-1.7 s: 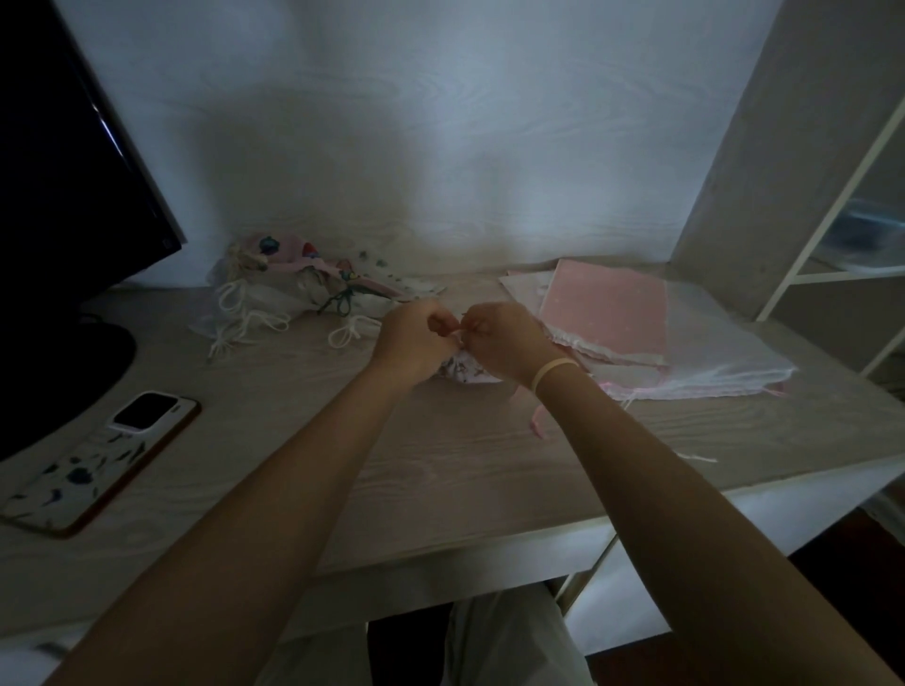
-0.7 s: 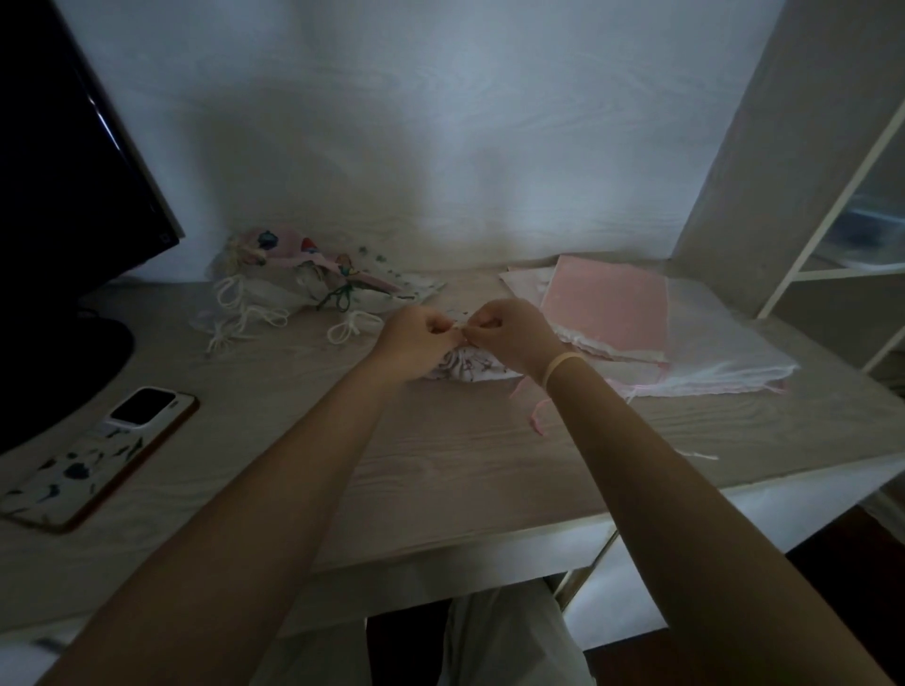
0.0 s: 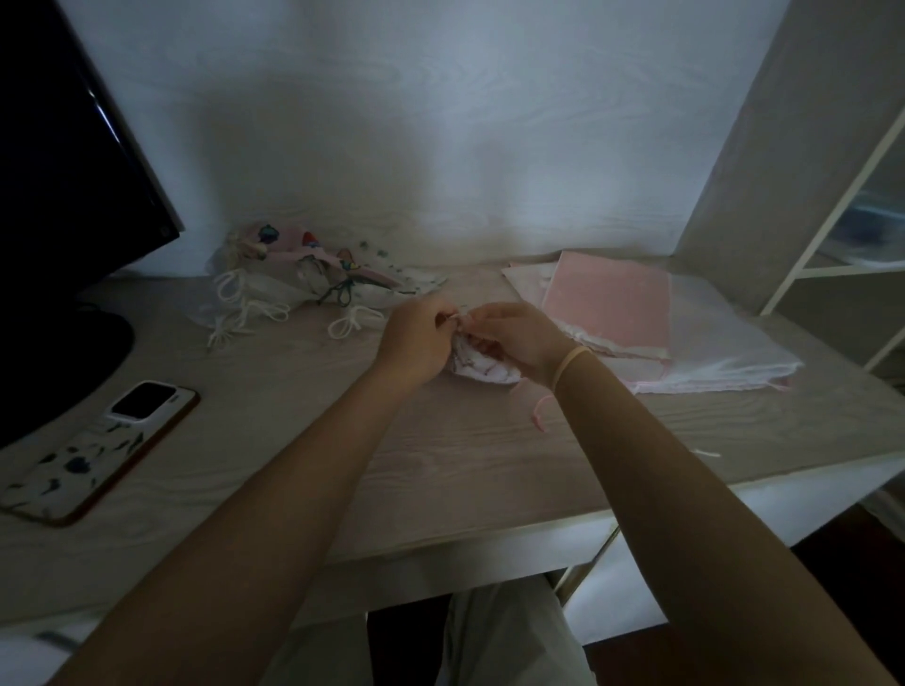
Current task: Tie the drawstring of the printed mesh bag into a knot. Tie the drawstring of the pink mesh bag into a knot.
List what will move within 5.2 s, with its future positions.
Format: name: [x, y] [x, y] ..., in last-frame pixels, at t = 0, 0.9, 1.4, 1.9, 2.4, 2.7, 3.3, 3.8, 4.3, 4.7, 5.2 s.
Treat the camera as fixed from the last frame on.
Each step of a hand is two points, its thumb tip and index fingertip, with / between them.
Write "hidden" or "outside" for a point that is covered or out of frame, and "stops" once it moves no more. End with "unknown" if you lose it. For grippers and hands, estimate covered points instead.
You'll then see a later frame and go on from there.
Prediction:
printed drawstring bag: [484, 362] [489, 362] [469, 354] [448, 314] [288, 216] [315, 243] stops
pink drawstring bag: [609, 303] [609, 303] [609, 303] [609, 303] [609, 303] [609, 303] [618, 296] [471, 287] [457, 287] [464, 299] [474, 327]
left hand: [453, 314]/[455, 317] [454, 338]/[438, 347] [416, 331]/[399, 336] [398, 236]/[396, 240] [210, 229]/[208, 230] [314, 209]/[318, 218] [529, 327]/[539, 334] [466, 316]/[478, 325] [432, 293]/[418, 323] [383, 319]/[390, 326] [467, 286]/[484, 301]
right hand: [464, 325]/[464, 336] [484, 324]/[481, 320] [446, 312]/[464, 332] [422, 317]/[432, 336] [281, 275]/[315, 260] [384, 242]/[387, 250] [564, 325]/[580, 334] [501, 326]/[497, 303] [527, 317]/[541, 337] [583, 309]/[583, 317] [498, 291]/[489, 321]

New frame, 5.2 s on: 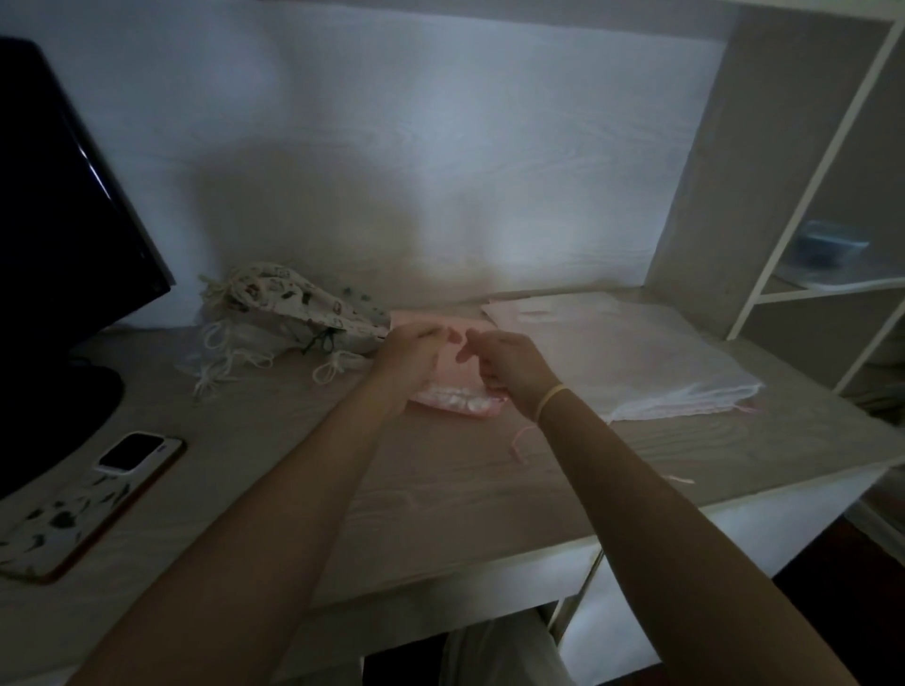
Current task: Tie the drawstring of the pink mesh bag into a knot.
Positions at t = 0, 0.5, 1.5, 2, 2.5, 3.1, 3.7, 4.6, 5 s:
pink drawstring bag: [451, 365] [448, 378] [462, 368] [466, 370] [469, 374] [459, 374] [457, 377] [462, 370] [459, 369]
left hand: [442, 328]/[458, 341] [445, 311]/[454, 352] [438, 346]/[452, 361] [478, 371]/[474, 393] [465, 344]/[465, 367] [439, 335]/[457, 348] [443, 336]/[459, 353] [419, 329]/[430, 354] [413, 349]/[417, 356]
right hand: [471, 331]/[464, 360] [441, 365]/[443, 364] [510, 322]/[503, 328] [481, 257]/[459, 282] [457, 331]/[455, 342] [472, 373]/[477, 383] [461, 372]/[453, 373] [522, 320]/[520, 332] [540, 319]/[528, 329]

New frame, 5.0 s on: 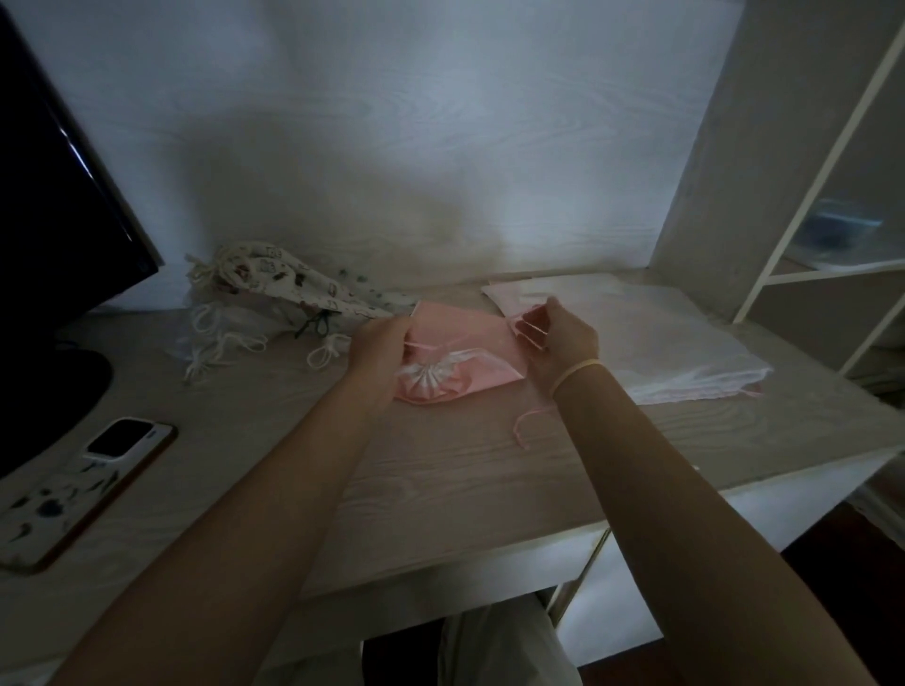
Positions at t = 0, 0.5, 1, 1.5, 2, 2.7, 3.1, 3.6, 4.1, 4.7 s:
left hand: [411, 332]/[415, 339] [375, 300]/[371, 326] [388, 344]/[345, 327] [420, 335]/[419, 358] [431, 324]/[445, 338] [448, 353]/[449, 346] [460, 366]/[423, 374] [460, 369]/[449, 380] [443, 343]/[442, 353] [421, 332]/[428, 332]
right hand: [543, 301]/[530, 311] [492, 316]/[496, 338] [455, 362]/[468, 360] [462, 335]/[460, 336] [454, 365]/[451, 356] [439, 324]/[444, 337] [441, 246]/[422, 238] [429, 233]/[408, 222] [451, 331]/[438, 333] [449, 346]/[457, 330]

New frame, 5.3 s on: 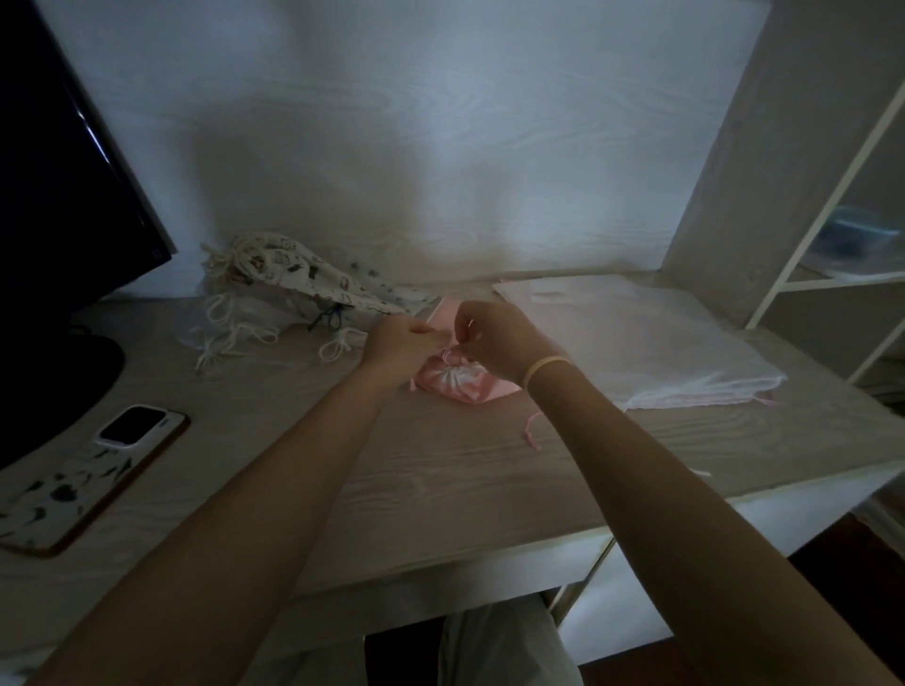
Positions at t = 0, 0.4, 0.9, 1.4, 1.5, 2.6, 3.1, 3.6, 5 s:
pink drawstring bag: [464, 354] [467, 349] [475, 356] [481, 358] [484, 358] [477, 358] [461, 362] [448, 364] [309, 274]
left hand: [447, 338]/[446, 341] [455, 347]/[452, 348] [449, 346]/[448, 355] [444, 345]/[448, 345] [445, 345]/[449, 345] [439, 338]/[434, 349] [384, 341]/[381, 354] [384, 354]/[383, 374] [307, 291]/[290, 300]
right hand: [460, 349]/[463, 341] [463, 331]/[458, 335] [464, 335]/[462, 348] [465, 349]/[456, 350] [463, 351]/[454, 359] [445, 355]/[436, 356] [445, 343]/[438, 336] [435, 339]/[427, 336] [335, 291]/[340, 290]

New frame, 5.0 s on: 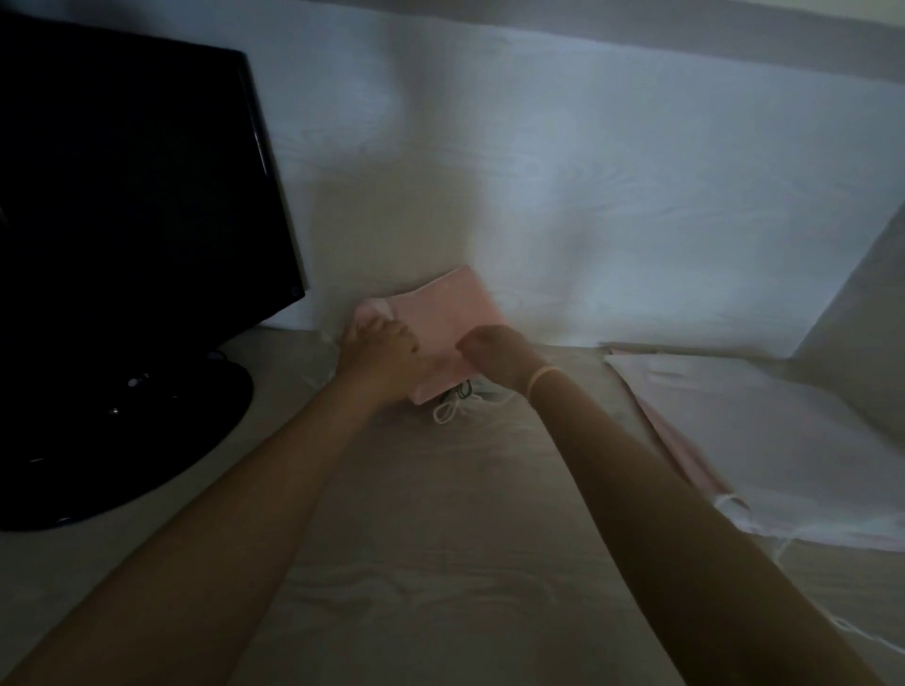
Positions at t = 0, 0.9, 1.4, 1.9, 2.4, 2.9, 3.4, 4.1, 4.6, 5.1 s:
white translucent drawstring bag: [778, 446] [788, 442] [652, 390] [623, 407] [630, 417] [635, 427] [646, 436] [622, 433] [638, 449] [629, 438]
left hand: [434, 350]/[411, 353] [667, 457]/[670, 467] [621, 422]/[633, 437] [609, 449]/[612, 488] [538, 428]/[559, 437] [472, 430]/[482, 435] [630, 389]/[646, 410] [576, 415]/[572, 431] [653, 378]/[644, 445] [637, 398]/[644, 430]
right hand: [462, 353]/[462, 350] [712, 483]/[741, 462] [609, 435]/[608, 432] [653, 462]/[662, 447] [749, 498]/[775, 467] [836, 494]/[862, 516] [738, 405]/[699, 425] [720, 436]/[717, 466] [657, 461]/[654, 456] [652, 433]/[650, 432]

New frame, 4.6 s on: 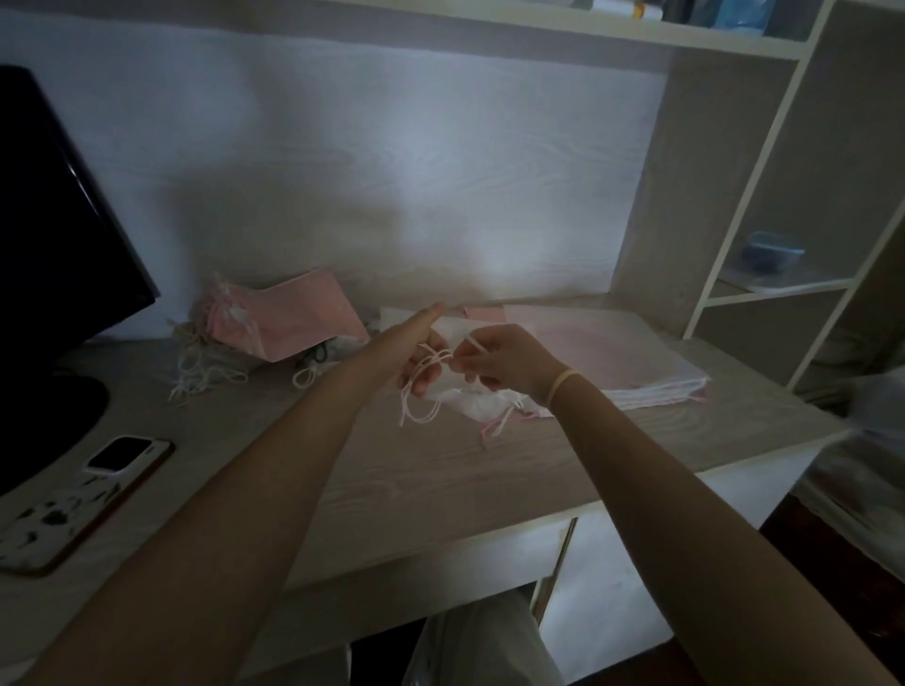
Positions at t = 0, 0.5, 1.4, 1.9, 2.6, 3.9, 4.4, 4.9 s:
left hand: [441, 303]/[448, 357] [441, 323]/[454, 349] [439, 348]/[442, 339] [446, 359]/[455, 373] [455, 342]/[463, 357] [452, 346]/[462, 360] [460, 336]/[477, 349] [461, 355]/[467, 367]
right hand: [456, 365]/[457, 364] [457, 348]/[458, 349] [475, 348]/[459, 312] [494, 323]/[486, 326] [477, 374]/[477, 374] [485, 335]/[494, 361] [486, 386]/[492, 402] [476, 362]/[467, 369]

